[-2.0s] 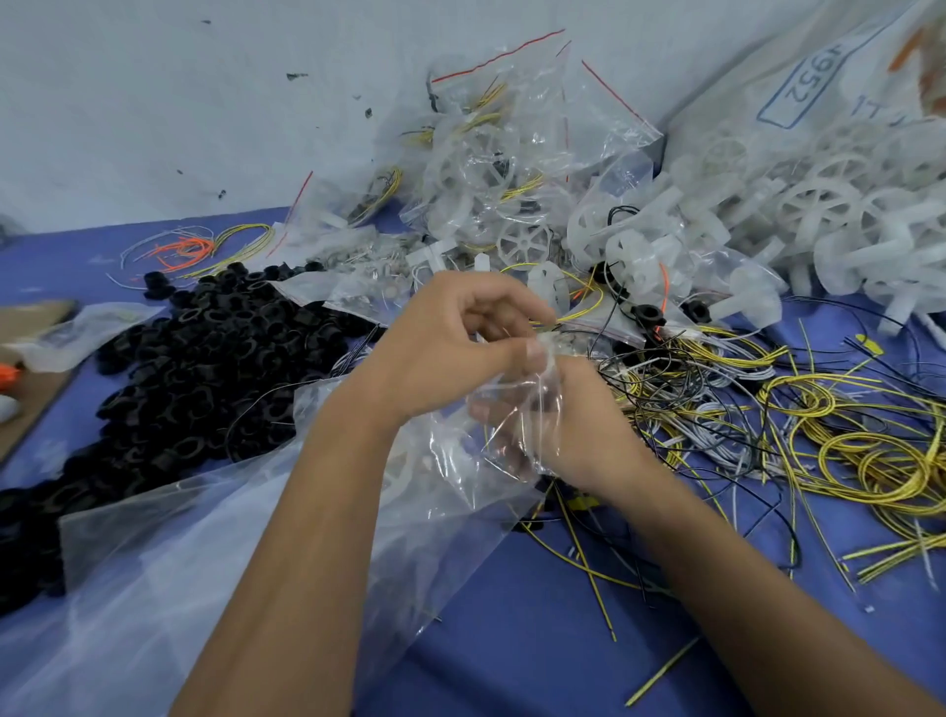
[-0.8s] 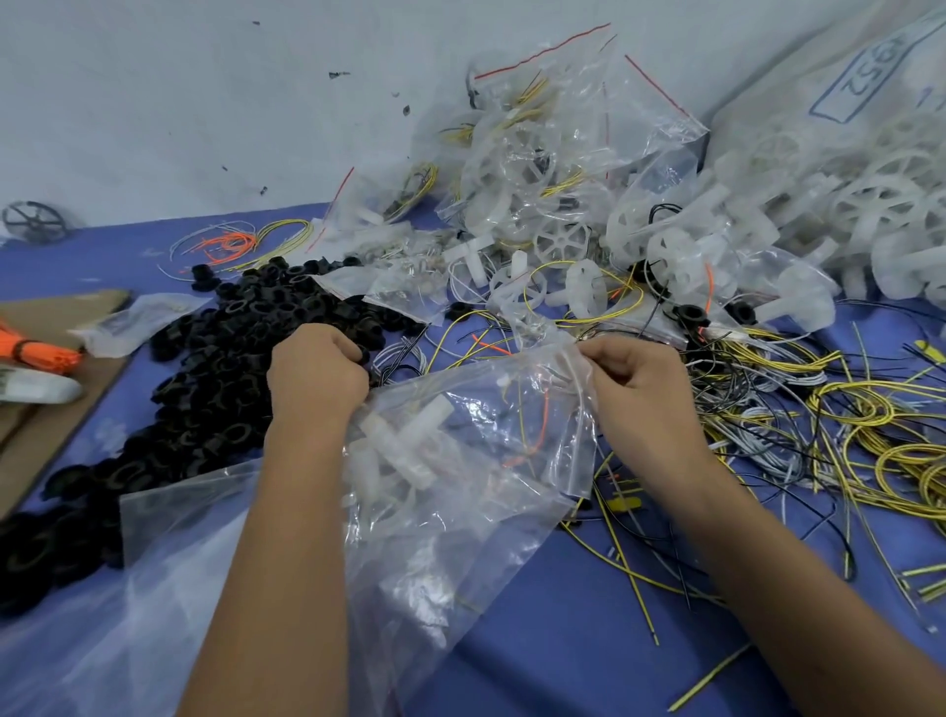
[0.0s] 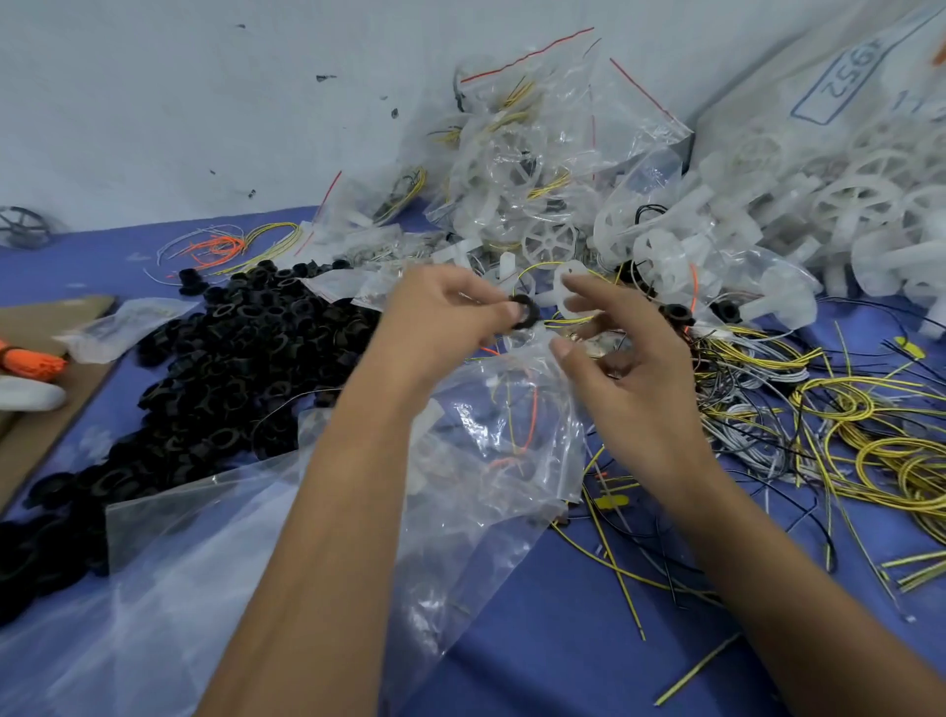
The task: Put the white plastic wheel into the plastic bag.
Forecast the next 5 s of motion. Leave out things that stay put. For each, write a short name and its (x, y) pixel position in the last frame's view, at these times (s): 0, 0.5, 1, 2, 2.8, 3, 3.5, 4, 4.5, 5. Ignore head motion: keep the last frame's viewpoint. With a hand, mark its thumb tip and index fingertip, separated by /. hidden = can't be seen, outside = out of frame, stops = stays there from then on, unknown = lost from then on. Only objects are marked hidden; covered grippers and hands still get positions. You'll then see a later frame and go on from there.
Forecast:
clear plastic zip bag: (473, 436) (480, 443) (475, 424) (453, 460) (384, 371) (397, 374) (430, 440) (462, 438) stops
white plastic wheel: (421, 452) (421, 452) (421, 452) (421, 452) (368, 456) (374, 454) (378, 479) hidden hidden hidden
black plastic ring cap: (523, 310) (605, 308) (605, 341) hidden hidden hidden hidden hidden hidden hidden
small clear packet of metal parts: hidden hidden hidden hidden (513, 332) (518, 335) (589, 357) (575, 323) (575, 319) (660, 330)
left hand: (516, 313)/(507, 312) (562, 325)/(562, 338) (498, 366)/(515, 361) (487, 418)/(490, 407) (344, 245)/(347, 228) (370, 264)/(371, 281) (491, 411)/(483, 395) (527, 251)/(534, 302) (533, 352)/(532, 308) (469, 376)/(560, 356)
right hand: (561, 339)/(566, 287) (599, 315)/(595, 301) (609, 346)/(604, 329) (587, 341)/(578, 342) (526, 363)/(530, 325) (520, 361)/(548, 347) (613, 311)/(604, 325) (606, 350)/(640, 381) (641, 281)/(608, 297) (754, 277)/(741, 289)

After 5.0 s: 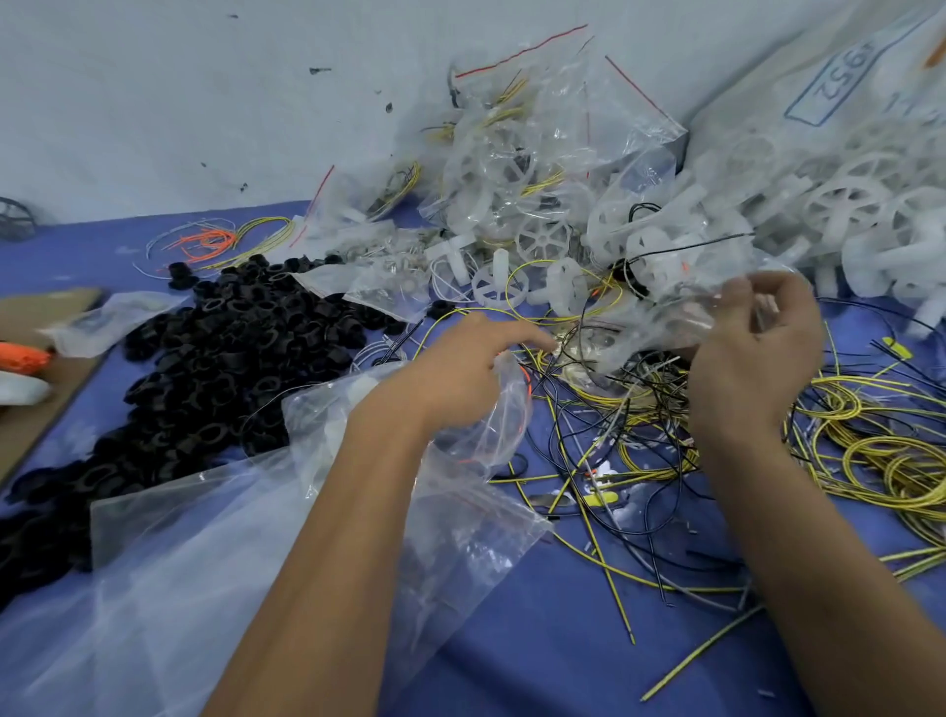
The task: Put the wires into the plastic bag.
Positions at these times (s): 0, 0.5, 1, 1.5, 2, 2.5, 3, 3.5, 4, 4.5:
clear plastic zip bag: (443, 436) (450, 420) (445, 411) (455, 423) (482, 418) (457, 450) (433, 471) (452, 457) stops
white plastic wheel: hidden hidden hidden hidden (361, 425) (353, 528) stops
small clear packet of metal parts: (650, 328) (633, 323) (572, 314) (512, 418) hidden hidden hidden hidden hidden hidden
left hand: (460, 373)/(552, 353) (468, 359)/(502, 359) (471, 334)/(504, 324) (520, 345)/(555, 335) (632, 377)/(650, 364) (479, 320)/(480, 321) (372, 374)/(362, 377) (377, 337)/(363, 331) (394, 388)/(385, 386) (376, 373)/(367, 363)
right hand: (744, 277)/(731, 289) (701, 293)/(682, 290) (608, 302)/(591, 300) (516, 405)/(488, 405) (566, 438)/(545, 468) (509, 404)/(505, 432) (477, 471)/(485, 469) (556, 335)/(538, 367) (578, 312)/(552, 358) (581, 313)/(555, 354)

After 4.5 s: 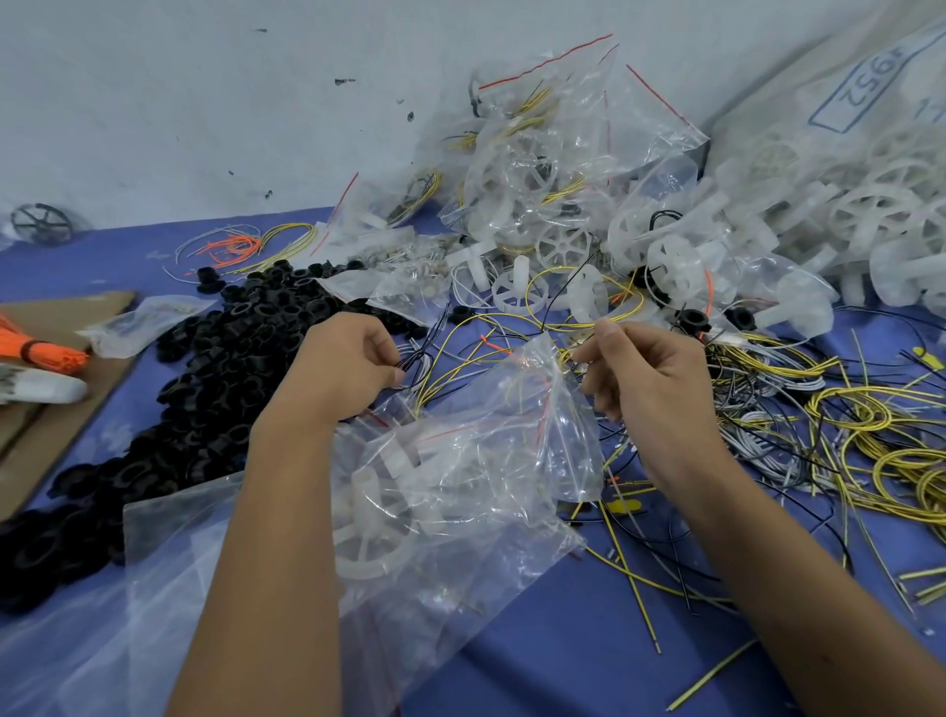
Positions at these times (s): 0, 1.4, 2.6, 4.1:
clear plastic zip bag: (470, 466) (492, 462) (487, 450) (455, 457)
coiled black wire: (411, 359) (643, 309) (534, 442) (485, 453)
left hand: (399, 377)/(391, 368) (515, 370)/(589, 349) (536, 341)/(549, 333) (400, 401)/(418, 378)
right hand: (605, 320)/(579, 361) (659, 315)/(641, 318) (531, 425)/(536, 431) (528, 438)/(521, 451)

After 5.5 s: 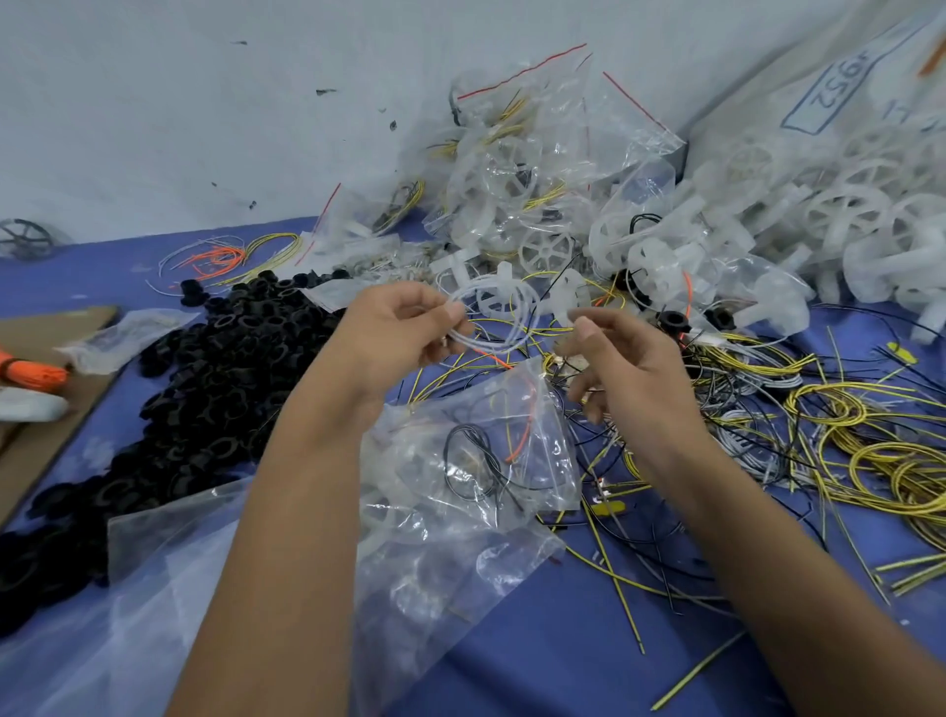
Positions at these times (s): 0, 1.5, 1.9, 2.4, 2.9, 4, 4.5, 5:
clear plastic zip bag: (458, 461) (465, 466) (471, 464) (450, 485) (465, 482) (323, 518) (347, 506) (493, 477)
coiled black wire: (476, 466) (476, 466) (476, 466) (445, 520) (464, 521) (288, 567) (315, 552) (488, 509)
coiled white wire: (494, 313) (470, 466) (459, 471) (445, 485) (461, 489) (292, 518) (326, 506) (474, 467)
left hand: (456, 312)/(459, 327) (543, 372)/(529, 365) (488, 384)/(467, 409) (446, 409)/(437, 418) (507, 428)/(574, 414) (337, 455)/(344, 481) (384, 419)/(393, 436) (534, 397)/(547, 415)
right hand: (581, 325)/(569, 324) (484, 447)/(466, 446) (566, 349)/(549, 375) (563, 331)/(538, 394) (574, 404)/(581, 415) (405, 417)/(429, 427) (431, 415)/(436, 417) (646, 439)/(667, 443)

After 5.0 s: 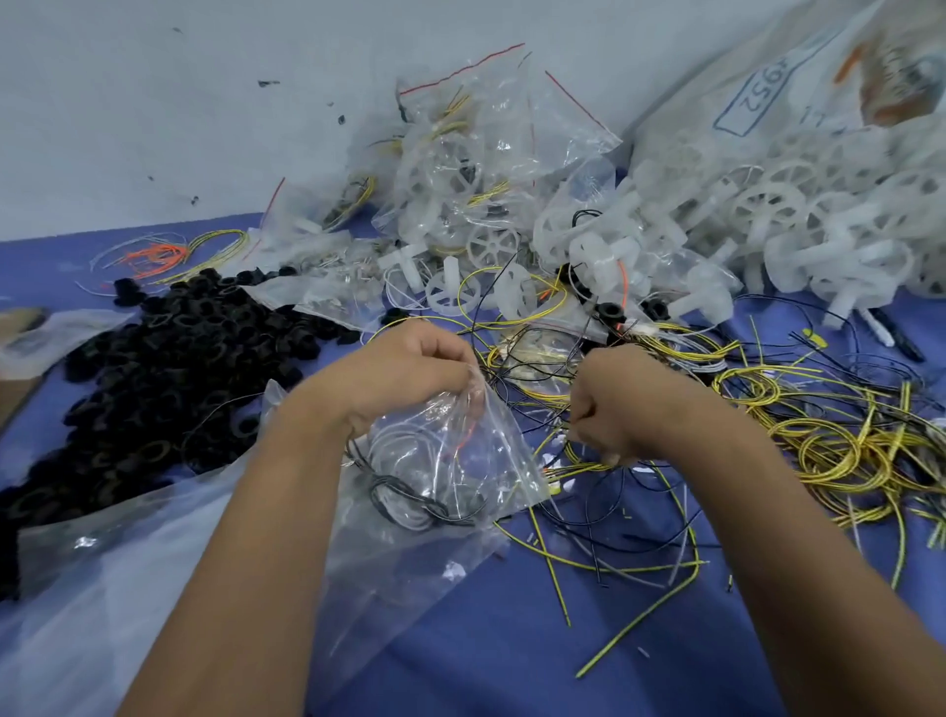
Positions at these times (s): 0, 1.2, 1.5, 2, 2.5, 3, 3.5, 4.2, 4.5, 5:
clear plastic zip bag: (421, 466) (427, 471) (427, 472) (433, 473) (433, 473) (433, 473) (433, 473) (397, 464) (391, 426) (399, 444)
coiled black wire: (402, 495) (400, 493) (404, 498) (411, 504) (411, 504) (411, 504) (411, 504) (391, 483) (389, 467) (412, 480)
coiled white wire: (406, 458) (406, 463) (408, 459) (408, 461) (408, 461) (408, 461) (408, 461) (396, 452) (393, 429) (417, 435)
coiled yellow wire: hidden (602, 361) (608, 360) (566, 291) (531, 369) (551, 347) (631, 282) (528, 326) (472, 420) (482, 466)
left hand: (471, 388)/(482, 405) (464, 409)/(479, 411) (466, 384)/(489, 368) (510, 331)/(500, 325) (516, 297)/(508, 332) (443, 318)/(440, 336) (407, 315)/(404, 311) (444, 356)/(442, 349) (455, 305)/(449, 296) (418, 319)/(412, 348)
right hand: (582, 425)/(600, 429) (603, 322)/(594, 321) (593, 318)/(580, 322) (595, 243)/(584, 248) (509, 329)/(520, 335) (561, 302)/(563, 310) (666, 283)/(656, 288) (563, 304)/(564, 314) (483, 381)/(493, 397) (487, 415)/(489, 423)

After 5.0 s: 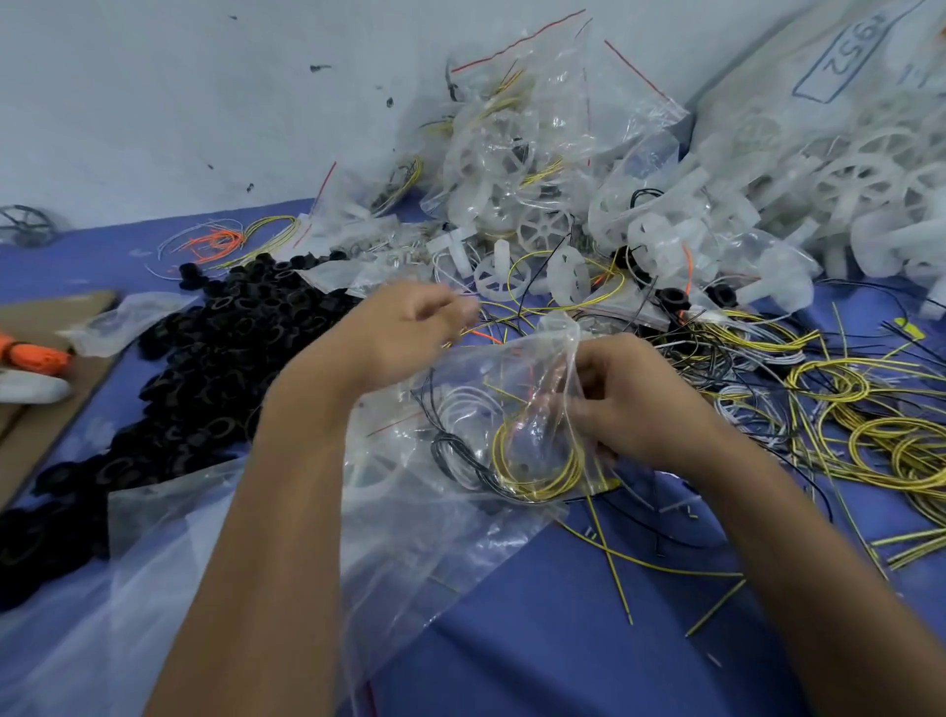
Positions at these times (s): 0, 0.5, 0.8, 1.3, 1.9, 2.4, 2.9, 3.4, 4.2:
clear plastic zip bag: (458, 429) (435, 447) (443, 440) (454, 441) (460, 409) (512, 412) (522, 432) (517, 437) (514, 421)
white plastic wheel: (377, 480) (352, 482) (375, 483) (394, 473) (392, 464) (464, 495) (489, 541) (476, 533) (510, 544)
coiled black wire: (466, 466) (460, 469) (485, 436) (492, 446) (487, 414) (517, 420) (549, 425) (525, 425) (540, 416)
coiled white wire: (470, 421) (464, 431) (484, 436) (480, 431) (483, 384) hidden hidden hidden (529, 388)
coiled yellow wire: (537, 455) (511, 446) (521, 416) (518, 430) (526, 375) (563, 364) (548, 390) (544, 395) (521, 378)
left hand: (473, 303)/(465, 333) (482, 348)/(454, 407) (426, 472)/(443, 406) (428, 465)/(454, 408) (435, 448)/(456, 397) (480, 368)/(495, 371) (553, 419)/(565, 398) (471, 449)/(511, 394) (506, 371)/(523, 340)
right hand: (543, 403)/(545, 411) (495, 418)/(474, 408) (517, 364)/(519, 410) (509, 445)/(481, 389) (534, 380)/(511, 334) (574, 311)/(568, 319) (613, 288)/(599, 300) (578, 316)/(549, 328) (583, 300)/(586, 305)

